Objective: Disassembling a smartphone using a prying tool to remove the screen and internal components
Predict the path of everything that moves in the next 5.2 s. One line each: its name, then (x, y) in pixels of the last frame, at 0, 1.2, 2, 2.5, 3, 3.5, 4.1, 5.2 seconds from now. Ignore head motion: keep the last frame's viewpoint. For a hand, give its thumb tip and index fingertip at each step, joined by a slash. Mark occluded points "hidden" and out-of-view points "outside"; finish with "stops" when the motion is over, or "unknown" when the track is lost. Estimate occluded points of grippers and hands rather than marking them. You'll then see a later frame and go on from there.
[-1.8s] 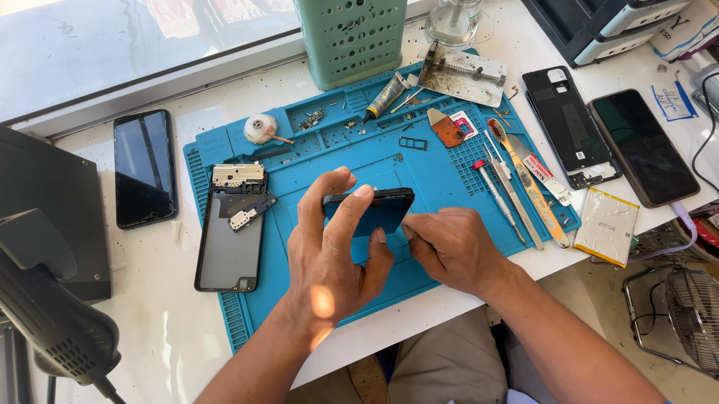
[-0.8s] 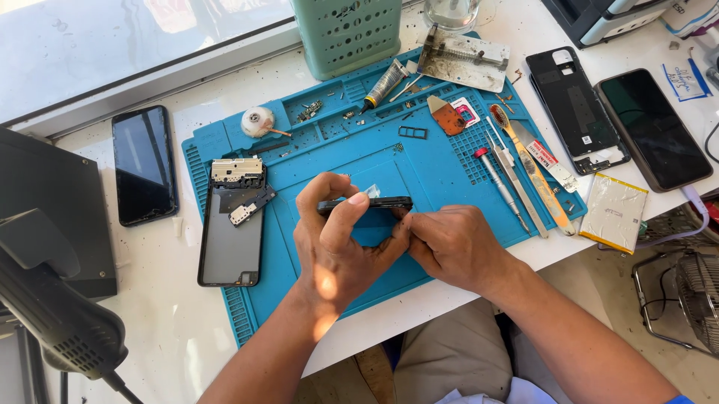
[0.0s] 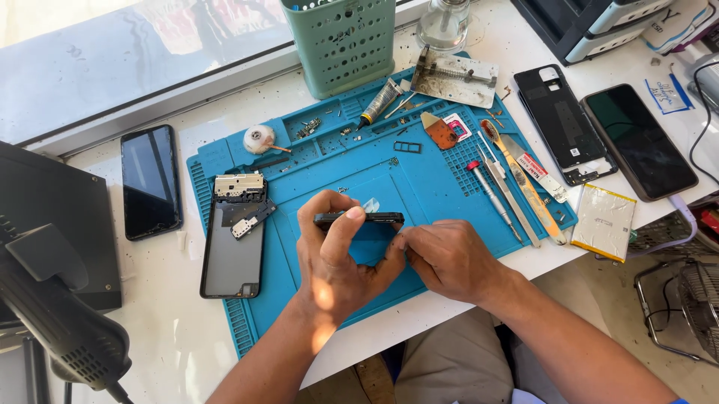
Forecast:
black smartphone midframe: (361, 222) (369, 249) (373, 261) (349, 255) (354, 261) stops
phone screen panel with orange flex cable: (364, 228) (370, 253) (373, 261) (349, 254) (354, 260) stops
thin flat pry tool: hidden hidden (429, 283) (425, 257) stops
left hand: (397, 233)/(358, 212) (412, 264)/(330, 228) (392, 261)/(347, 213) (374, 283)/(397, 204) (399, 285)/(402, 212) (413, 294)/(409, 221) (414, 299)/(412, 223) (414, 301)/(410, 220)
right hand: (400, 243)/(403, 254) (428, 272)/(437, 273) (437, 288)/(436, 294) (430, 248)/(430, 273) (430, 248)/(431, 273) (430, 244)/(431, 269) (430, 245)/(430, 270) (426, 250)/(426, 270)

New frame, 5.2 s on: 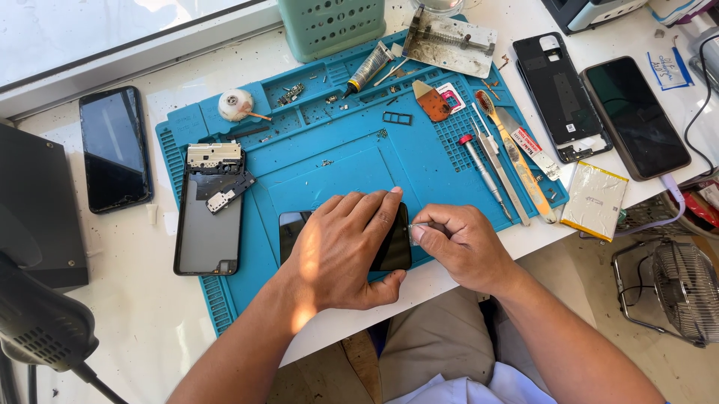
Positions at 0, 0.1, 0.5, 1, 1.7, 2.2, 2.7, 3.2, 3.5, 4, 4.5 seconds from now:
left hand: (402, 279)/(400, 194) (400, 264)/(398, 196) (398, 278)/(398, 193) (401, 275)/(396, 198) (403, 275)/(410, 200) (408, 271)/(403, 220) (406, 267)/(389, 236) (408, 265)/(387, 240) (410, 262)/(386, 237) stops

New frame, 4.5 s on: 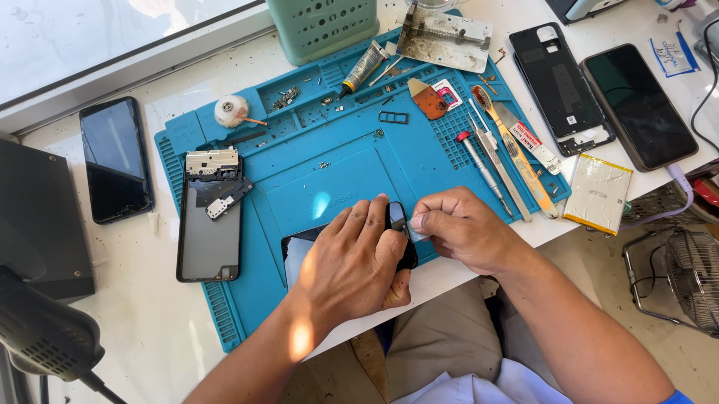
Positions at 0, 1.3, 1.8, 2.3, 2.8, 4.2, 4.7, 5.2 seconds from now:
black smartphone midframe: (348, 251) (349, 250) (350, 250) (351, 251) (352, 252) (367, 258) (368, 261) (368, 265)
phone screen panel with orange flex cable: (348, 250) (349, 249) (350, 249) (351, 250) (352, 251) (367, 257) (368, 260) (368, 264)
thin flat pry tool: (412, 230) (409, 227) (408, 227) (408, 226) (409, 226) (428, 248) (420, 225) (425, 226)
left hand: (411, 267)/(387, 244) (409, 268)/(387, 244) (409, 269)/(387, 246) (412, 269)/(388, 247) (412, 269)/(389, 249) (425, 282)/(401, 262) (424, 280)/(408, 260) (421, 296)/(406, 270)
right hand: (417, 221)/(421, 239) (418, 218)/(420, 237) (416, 222)/(418, 246) (416, 221)/(415, 242) (418, 222)/(414, 239) (432, 244)/(445, 264) (425, 219)/(439, 243) (426, 228)/(426, 217)

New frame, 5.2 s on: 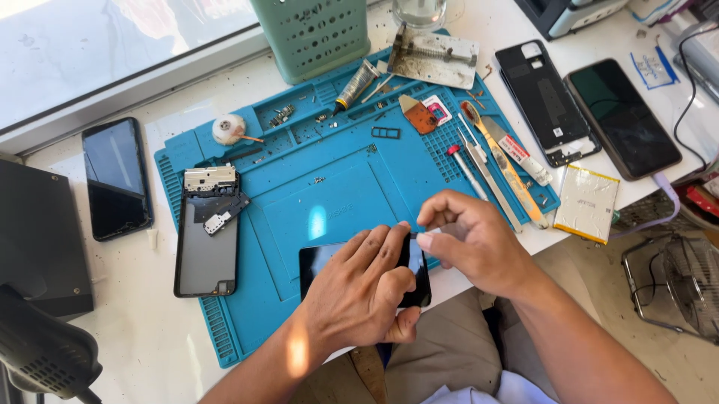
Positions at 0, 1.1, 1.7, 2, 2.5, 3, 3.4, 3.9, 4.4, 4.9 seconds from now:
black smartphone midframe: (364, 276) (367, 255) (317, 256) (329, 254) (332, 254) (343, 267) (365, 268) (364, 297) (362, 306) (343, 269)
phone screen panel with orange flex cable: (364, 275) (373, 246) (320, 251) (334, 247) (339, 249) (348, 262) (369, 263) (370, 290) (365, 303) (346, 266)
thin flat pry tool: (420, 237) (454, 232) (374, 258) (378, 261) (384, 266) hidden hidden hidden hidden hidden
left hand: (416, 306)/(401, 280) (369, 278)/(371, 246) (319, 254)/(272, 203) (332, 250)/(305, 202) (333, 257)/(308, 209) (303, 259)/(337, 235) (350, 269)/(330, 237) (397, 340)/(353, 258) (388, 333)/(354, 259) (381, 296)/(320, 223)
right hand: (421, 239)/(421, 228) (434, 242)/(436, 231) (366, 260)/(362, 251) (389, 259)/(378, 282) (404, 276)/(398, 274) (378, 316)/(399, 317) (375, 310)/(404, 333) (414, 338)/(431, 348) (426, 335)/(433, 357) (390, 308)/(392, 307)

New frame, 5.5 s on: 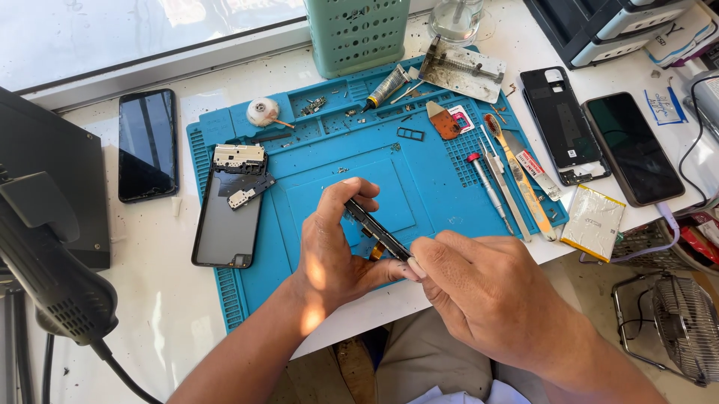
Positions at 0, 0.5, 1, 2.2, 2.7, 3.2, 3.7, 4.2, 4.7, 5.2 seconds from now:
black smartphone midframe: (375, 232) (395, 228) (387, 223) (382, 225) (379, 229) (379, 230) (378, 229) (370, 225) (368, 223) (380, 227)
phone screen panel with orange flex cable: (380, 228) (403, 217) (394, 211) (388, 216) (384, 222) (384, 226) (385, 224) (378, 220) (378, 217) (390, 222)
thin flat pry tool: hidden hidden hidden hidden hidden hidden hidden (400, 256) (407, 256) (433, 230)
left hand: (411, 280)/(357, 183) (417, 255)/(375, 176) (406, 252)/(360, 169) (417, 256)/(360, 173) (417, 254)/(361, 176) (416, 263)/(364, 174) (414, 258)/(362, 173) (404, 257)/(359, 172) (407, 254)/(357, 173) (414, 256)/(366, 177)
right hand: (419, 270)/(422, 266) (449, 251)/(449, 246) (430, 252)/(428, 246) (417, 256)/(416, 264) (423, 256)/(412, 263) (420, 261)/(417, 268) (419, 262)/(417, 270) (417, 263)/(417, 273) (418, 266)/(412, 259) (448, 256)/(441, 239)

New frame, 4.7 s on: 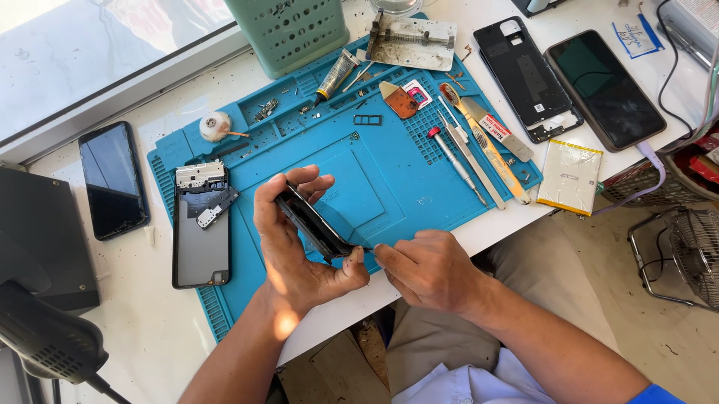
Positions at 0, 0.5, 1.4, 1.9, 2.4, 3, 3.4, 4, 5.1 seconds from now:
black smartphone midframe: (310, 227) (317, 230) (334, 258) (346, 263) (343, 263) (327, 245) (317, 241) (320, 240) (331, 256)
phone screen panel with orange flex cable: (319, 219) (327, 223) (357, 251) (385, 250) (400, 244) (419, 230) (400, 280) (399, 295) (442, 269)
thin flat pry tool: (368, 249) (390, 217) (429, 159) stops
left hand: (358, 250)/(287, 180) (362, 252)/(289, 184) (365, 284)/(323, 212) (369, 295)/(337, 229) (372, 300)/(329, 226) (360, 276)/(293, 205) (345, 252)/(281, 201) (351, 249)/(288, 198) (340, 259)/(307, 218)
right hand: (385, 256)/(378, 250) (410, 241)/(403, 225) (351, 284)/(341, 194) (369, 281)/(363, 210) (379, 272)/(375, 206) (396, 263)/(396, 196) (378, 279)/(371, 244) (377, 296)/(384, 277) (408, 292)/(439, 235)

